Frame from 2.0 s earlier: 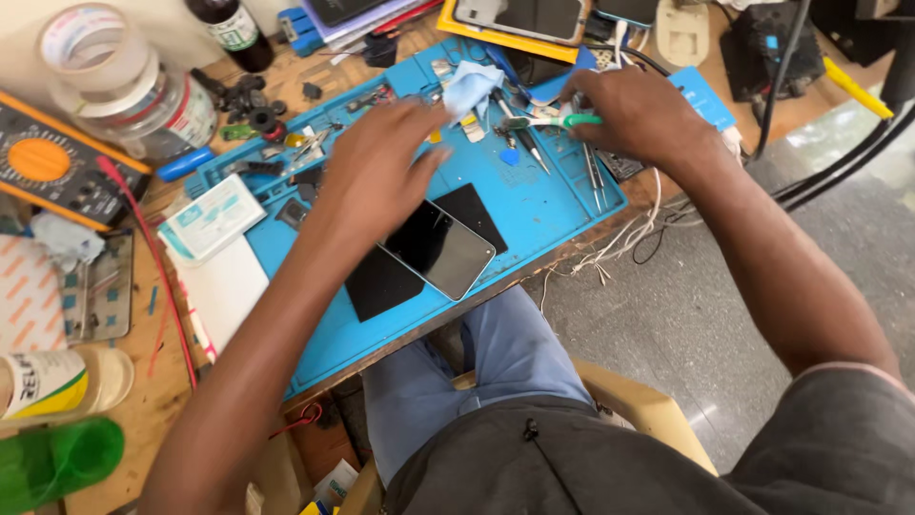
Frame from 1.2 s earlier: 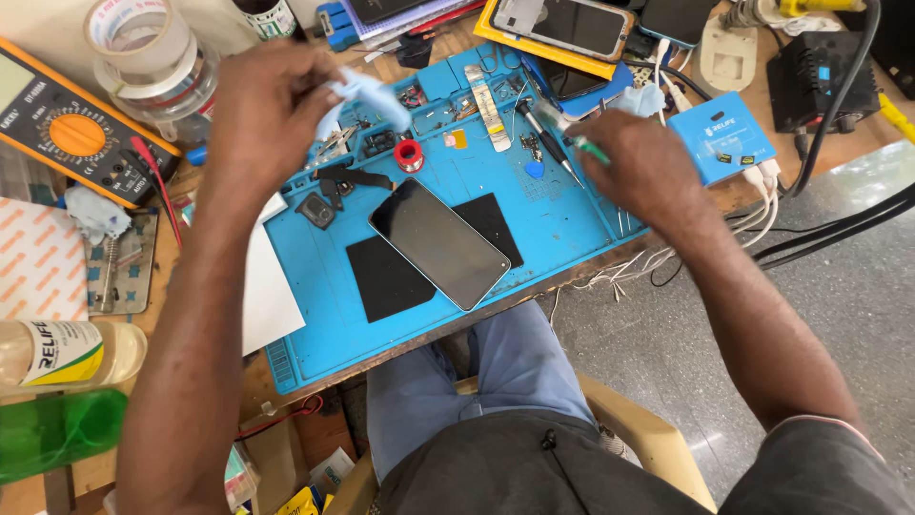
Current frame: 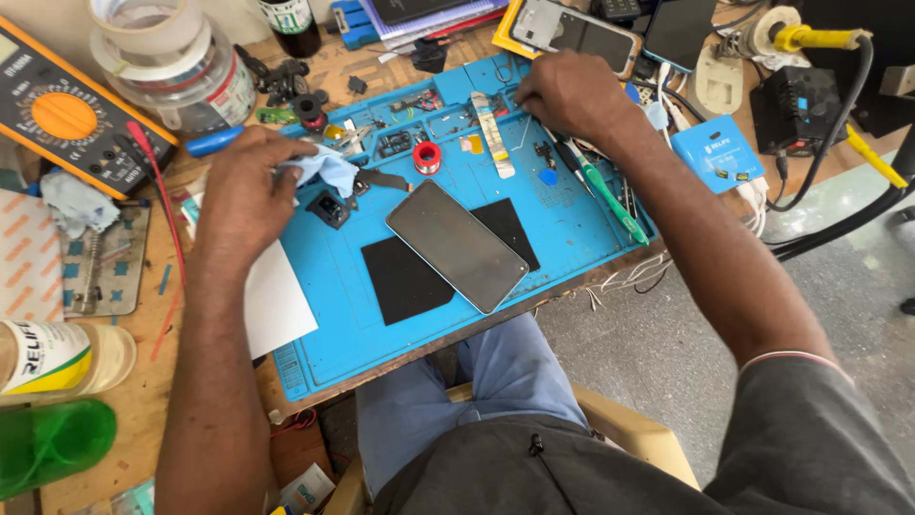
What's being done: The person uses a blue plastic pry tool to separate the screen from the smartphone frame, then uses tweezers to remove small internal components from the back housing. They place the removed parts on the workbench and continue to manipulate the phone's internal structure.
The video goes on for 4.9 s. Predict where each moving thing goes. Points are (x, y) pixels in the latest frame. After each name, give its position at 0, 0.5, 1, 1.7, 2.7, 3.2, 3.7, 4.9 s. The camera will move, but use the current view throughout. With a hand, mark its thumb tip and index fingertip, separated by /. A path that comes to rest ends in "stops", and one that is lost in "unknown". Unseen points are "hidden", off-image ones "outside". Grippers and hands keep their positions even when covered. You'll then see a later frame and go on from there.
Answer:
light blue smartphone: (457, 246) (457, 246) (465, 251) (440, 246) (436, 257) (356, 220) (371, 226) (390, 228)
metal SIM ejector pin: hidden hidden hidden hidden (525, 239) (461, 271) (413, 279) (456, 260)
left hand: (296, 174)/(314, 148) (430, 264)/(405, 189) (451, 267)/(423, 219) (466, 254)/(457, 229) (399, 293)/(384, 263) (346, 249)/(359, 213) (359, 253)/(362, 209) (399, 252)/(362, 206)
right hand: (523, 102)/(520, 98) (519, 120)/(522, 110) (514, 133)/(515, 122) (535, 225)/(530, 197) (533, 221)/(536, 212) (478, 262)/(476, 248) (433, 262)/(436, 252) (471, 240)/(474, 231)

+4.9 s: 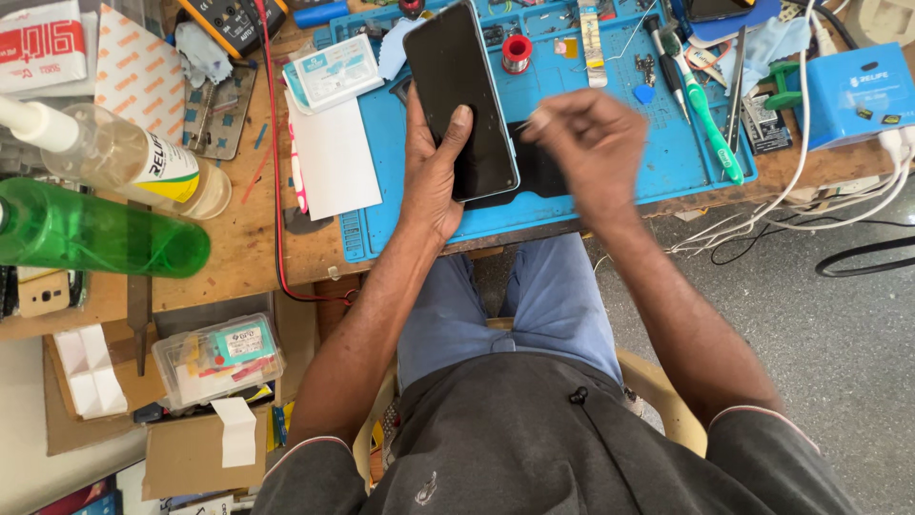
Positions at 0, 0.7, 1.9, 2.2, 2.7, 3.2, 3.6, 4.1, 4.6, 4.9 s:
blue plastic pry pick: (643, 94) (643, 94) (643, 94) (643, 94) (643, 94) (644, 97) (645, 98) (534, 160) stops
metal SIM ejector pin: (520, 127) hidden (565, 136) stops
SIM card tray: hidden (529, 146) (564, 155) stops
left hand: (464, 112)/(438, 67) (483, 120)/(432, 69) (485, 112)/(458, 63) (491, 118)/(463, 69) (496, 122)/(461, 64) (485, 119)/(464, 75) (467, 114)/(446, 73) (488, 119)/(456, 73) (497, 122)/(454, 72) (502, 128)/(448, 75)
right hand: (540, 115)/(546, 104) (533, 150)/(528, 137) (528, 191)/(509, 150) (526, 192)/(510, 155) (528, 196)/(508, 164) (612, 94)/(607, 69) (640, 102)/(646, 82) (541, 166)/(540, 140) (532, 170)/(535, 153) (533, 166)/(536, 151)

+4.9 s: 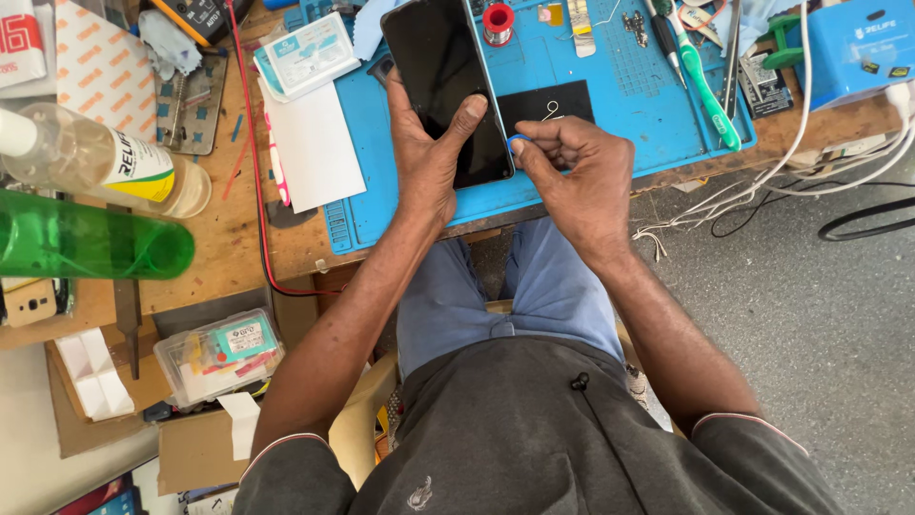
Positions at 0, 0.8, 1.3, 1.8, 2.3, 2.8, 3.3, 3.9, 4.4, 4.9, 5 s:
light blue smartphone: (448, 89) (460, 88) (469, 95) (474, 104) (493, 118) (487, 117) (486, 119) (498, 124) (493, 120) stops
blue plastic pry pick: (515, 143) (510, 73) outside (528, 14) outside (560, 35) (559, 56) (596, 7) (568, 71) (561, 67) (555, 67)
left hand: (483, 106)/(425, 52) (498, 106)/(436, 51) (510, 111)/(450, 46) (516, 124)/(461, 60) (527, 144)/(473, 81) (501, 91)/(482, 52) (501, 89)/(485, 70) (508, 101)/(488, 82) stops
right hand: (518, 145)/(520, 129) (508, 76)/(516, 62) outside (529, 5)/outside outside (565, 30)/(571, 5) (558, 54)/(569, 37) (598, 13)/outside (572, 74)/(588, 58) (561, 72)/(577, 60) (557, 70)/(573, 60)

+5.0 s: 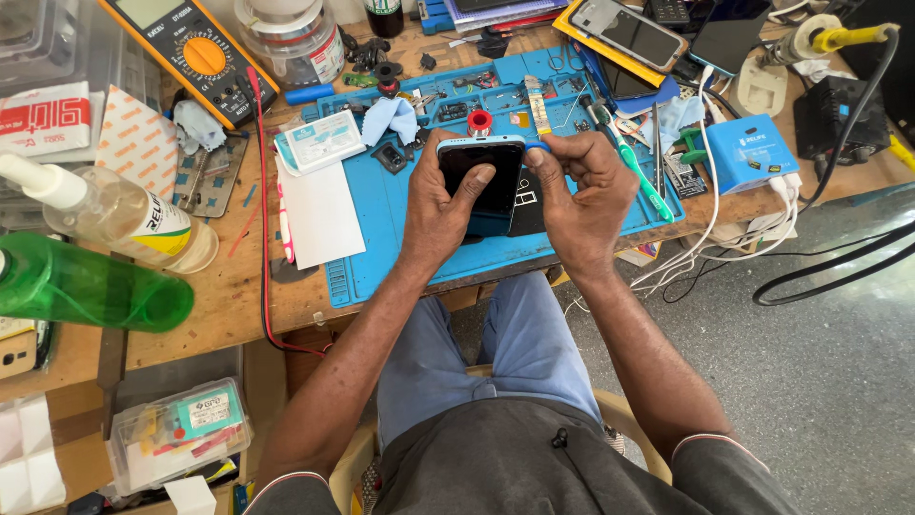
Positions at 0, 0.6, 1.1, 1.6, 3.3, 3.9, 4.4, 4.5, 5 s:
light blue smartphone: (480, 185) (481, 186) (478, 184) (500, 186) (486, 153) (514, 157) (521, 149) stops
blue plastic pry pick: (535, 147) (537, 146) (533, 140) hidden hidden hidden hidden hidden (489, 151)
left hand: (493, 170)/(477, 159) (493, 170)/(476, 161) (491, 169)/(474, 157) (502, 178)/(487, 150) (454, 417)/(476, 391) outside/(406, 501) unknown
right hand: (533, 152)/(545, 145) (532, 151)/(545, 144) (530, 146)/(540, 138) (527, 124)/(533, 112) (507, 210)/(514, 185) (512, 199)/(526, 195) (516, 194)/(523, 179) stops

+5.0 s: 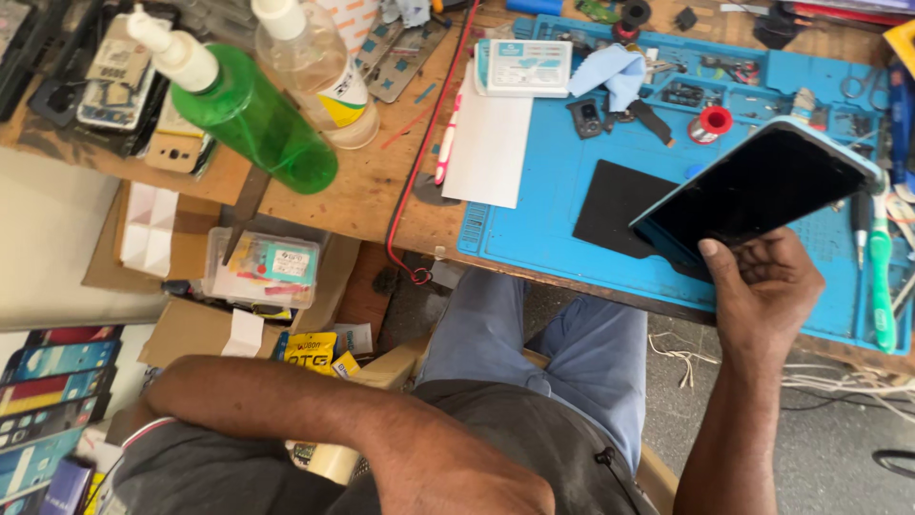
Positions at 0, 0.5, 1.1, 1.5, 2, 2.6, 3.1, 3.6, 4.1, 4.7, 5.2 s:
light blue smartphone: (753, 196) (745, 198) (742, 199) (699, 199) (660, 176) (696, 183) (703, 185) (733, 208) (749, 221) (753, 224) (755, 232)
blue plastic pry pick: (695, 170) (695, 170) (695, 170) (695, 170) (695, 170) hidden hidden (804, 245) (824, 249) (814, 244) (872, 249)
left hand: outside outside/(453, 514) outside (653, 318)/(651, 190) (710, 234)/(672, 105) (727, 256)/(697, 128) (735, 256)/(710, 131) (754, 261)/(747, 150) (760, 266)/(760, 162) (770, 267)/(773, 165) (764, 274)/(776, 181)
right hand: (707, 242)/(731, 230) (705, 246)/(730, 225) (702, 248)/(723, 236) (682, 258)/(705, 246) (749, 255)/(759, 240) (699, 195)/(713, 181) (714, 185)/(729, 173) (803, 257)/(839, 231) (834, 270)/(866, 253) (821, 257)/(852, 248) (823, 240)/(852, 239)

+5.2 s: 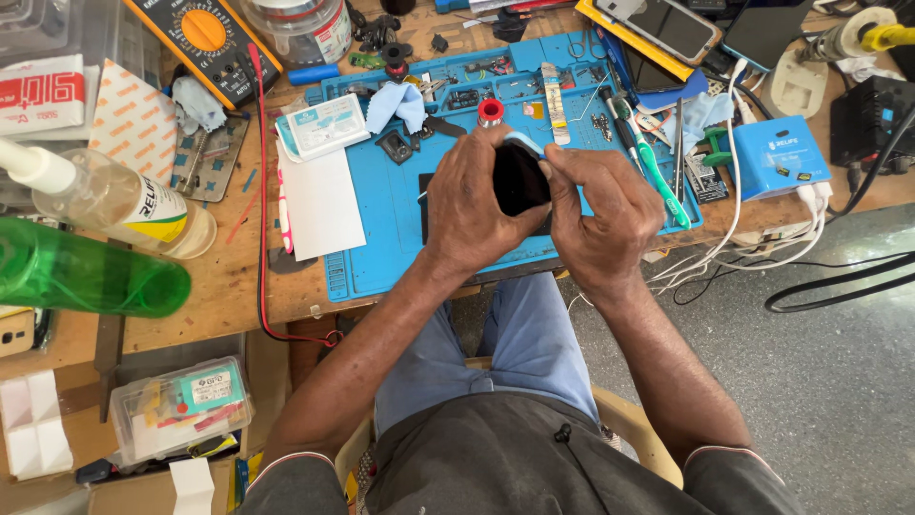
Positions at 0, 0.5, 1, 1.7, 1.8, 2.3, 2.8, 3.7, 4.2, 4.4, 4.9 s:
light blue smartphone: (520, 173) (537, 196) (475, 183) (482, 188) (482, 187) (486, 197) (487, 194) (487, 195) (486, 198) (484, 198) (477, 202)
blue plastic pry pick: (584, 153) (619, 139) (552, 174) (563, 181) (564, 179) (557, 161) (568, 190) (571, 190) (578, 178) (567, 189) hidden
left hand: (547, 201)/(507, 133) (557, 228)/(541, 162) (515, 219)/(524, 154) (515, 214)/(540, 162) (515, 215)/(541, 163) (530, 221)/(549, 179) (540, 225)/(541, 175) (544, 220)/(548, 177) (541, 227)/(537, 185) (541, 227)/(537, 183) (451, 208)/(457, 186)
right hand: (548, 160)/(555, 152) (600, 141)/(614, 126) (555, 179)/(563, 166) (562, 184)/(573, 179) (563, 183)/(575, 179) (564, 169)/(575, 166) (569, 196)/(580, 180) (569, 190)/(581, 184) (577, 182)/(581, 172) (570, 194)/(574, 179) (545, 196)/(535, 186)

